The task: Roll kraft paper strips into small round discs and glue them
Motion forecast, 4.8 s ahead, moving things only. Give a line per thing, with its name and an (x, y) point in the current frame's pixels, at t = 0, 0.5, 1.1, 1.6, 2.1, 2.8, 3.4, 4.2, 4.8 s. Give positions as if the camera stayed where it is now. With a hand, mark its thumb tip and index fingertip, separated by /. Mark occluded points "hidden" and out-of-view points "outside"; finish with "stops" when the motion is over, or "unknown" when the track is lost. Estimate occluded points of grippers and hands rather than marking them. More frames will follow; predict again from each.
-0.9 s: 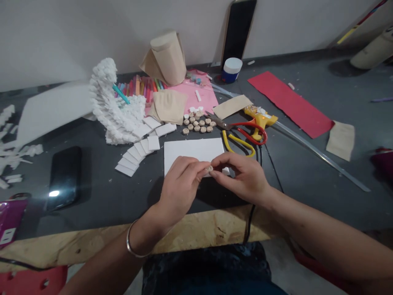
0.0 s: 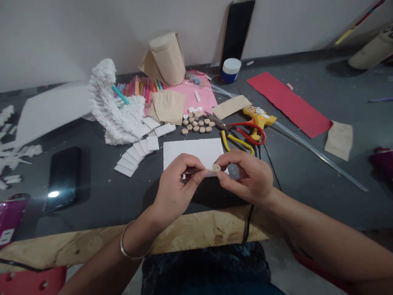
small kraft paper coil: (216, 168) (213, 171) (210, 172) (210, 170) (211, 171) (211, 173) (216, 164) (211, 169) (210, 174)
left hand: (207, 171)/(205, 170) (206, 170)/(208, 173) (210, 171)/(215, 171) (208, 169)/(210, 168) (209, 170)/(204, 172) (203, 176)/(204, 176) (203, 168)/(201, 169) (199, 166)/(205, 167) (207, 171)/(210, 170)
right hand: (218, 171)/(218, 169) (215, 174)/(215, 170) (211, 174)/(212, 178) (211, 171)/(208, 172) (216, 169)/(212, 174) (218, 170)/(214, 173) (221, 163)/(220, 164) (217, 173)/(215, 171) (211, 178)/(213, 178)

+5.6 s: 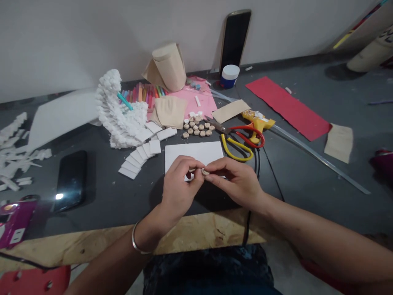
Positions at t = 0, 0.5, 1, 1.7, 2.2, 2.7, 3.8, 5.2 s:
small kraft paper coil: (204, 172) (209, 168) (207, 172) (207, 173) (207, 172) (205, 169) (209, 170) (212, 166)
left hand: (196, 169)/(203, 169) (196, 169)/(204, 167) (201, 169)/(204, 165) (207, 170)/(202, 171) (204, 169)/(202, 172) (200, 168)/(200, 170) (204, 170)/(203, 172) (206, 170)/(206, 171)
right hand: (205, 177)/(206, 172) (207, 173)/(209, 168) (208, 177)/(208, 172) (209, 177)/(207, 172) (208, 176)/(210, 171) (207, 171)/(207, 169) (210, 174)/(212, 170) (210, 172)/(212, 164)

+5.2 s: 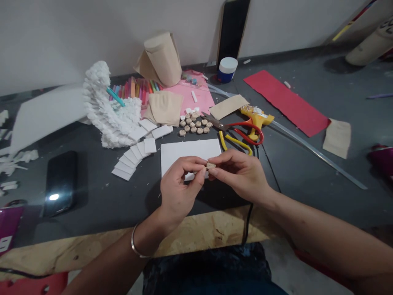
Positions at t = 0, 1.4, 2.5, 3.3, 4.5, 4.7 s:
small kraft paper coil: (210, 166) (209, 173) (209, 173) (208, 177) (203, 169) (202, 167)
left hand: (204, 170)/(204, 172) (202, 170)/(204, 172) (205, 173)/(204, 176) (205, 177)/(197, 177) (203, 165)/(206, 167) (201, 165)/(203, 164)
right hand: (209, 172)/(210, 164) (210, 178)/(209, 170) (210, 177)/(216, 173) (211, 180)/(210, 173) (206, 171)/(209, 162) (203, 171)/(206, 164)

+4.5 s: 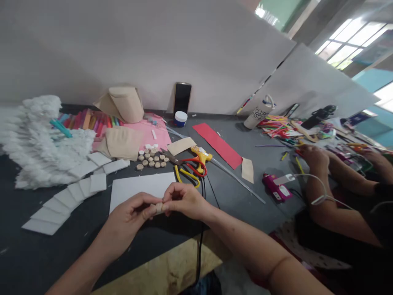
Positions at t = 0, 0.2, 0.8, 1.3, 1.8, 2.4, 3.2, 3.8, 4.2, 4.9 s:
small kraft paper coil: (159, 208) (158, 206) (161, 208) (161, 208) (164, 211) (164, 214) (163, 217) (161, 214) (160, 215) (160, 209)
left hand: (159, 205)/(162, 205) (157, 204)/(160, 203) (158, 210)/(159, 207) (157, 212)/(159, 209) (160, 211)/(161, 213) (159, 217)/(162, 219) (163, 217)/(158, 217) (163, 216)/(161, 213) (165, 219)/(161, 215) (156, 213)/(161, 210)
right hand: (161, 210)/(165, 200) (159, 210)/(163, 202) (162, 213)/(165, 206) (163, 213)/(165, 206) (165, 211)/(169, 208) (164, 214)/(169, 211) (163, 218)/(164, 211) (161, 222)/(163, 209) (161, 215)/(161, 216) (159, 208)/(162, 212)

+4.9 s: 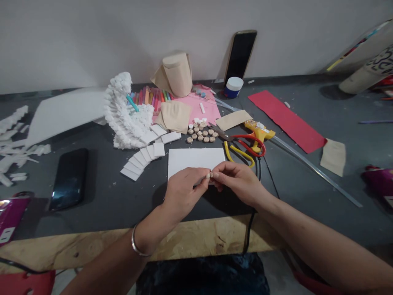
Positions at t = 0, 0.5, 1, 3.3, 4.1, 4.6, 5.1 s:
small kraft paper coil: (211, 175) (211, 174) (208, 170) (178, 160) (179, 162) stops
yellow hot glue gun: (260, 131) (260, 131) (260, 131) (254, 132) (263, 128) (294, 114) (295, 116)
rectangular kraft paper scrap: (233, 120) (233, 120) (233, 120) (233, 120) (243, 113) (264, 109) (256, 113)
left hand: (207, 177)/(212, 176) (207, 177)/(213, 175) (210, 172)/(207, 162) (190, 159)/(189, 158) (191, 162)/(191, 159) stops
right hand: (210, 174)/(212, 178) (210, 174)/(213, 177) (213, 172)/(214, 175) (252, 133)/(257, 141) (254, 133)/(258, 139) (282, 128)/(291, 122) (280, 128)/(282, 131)

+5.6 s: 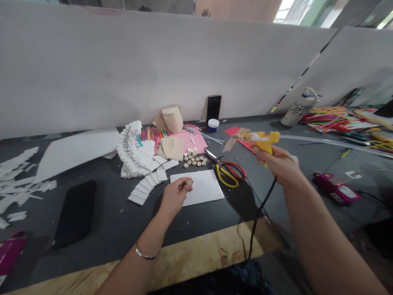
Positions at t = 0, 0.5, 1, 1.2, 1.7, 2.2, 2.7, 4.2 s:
small kraft paper coil: (183, 185) (184, 182) (180, 175) stops
yellow hot glue gun: (261, 140) (264, 136) (218, 160) (217, 173) (214, 178) (211, 184) (210, 185) (225, 166)
left hand: (193, 182)/(193, 180) (195, 180)/(193, 179) (183, 173)/(185, 173) stops

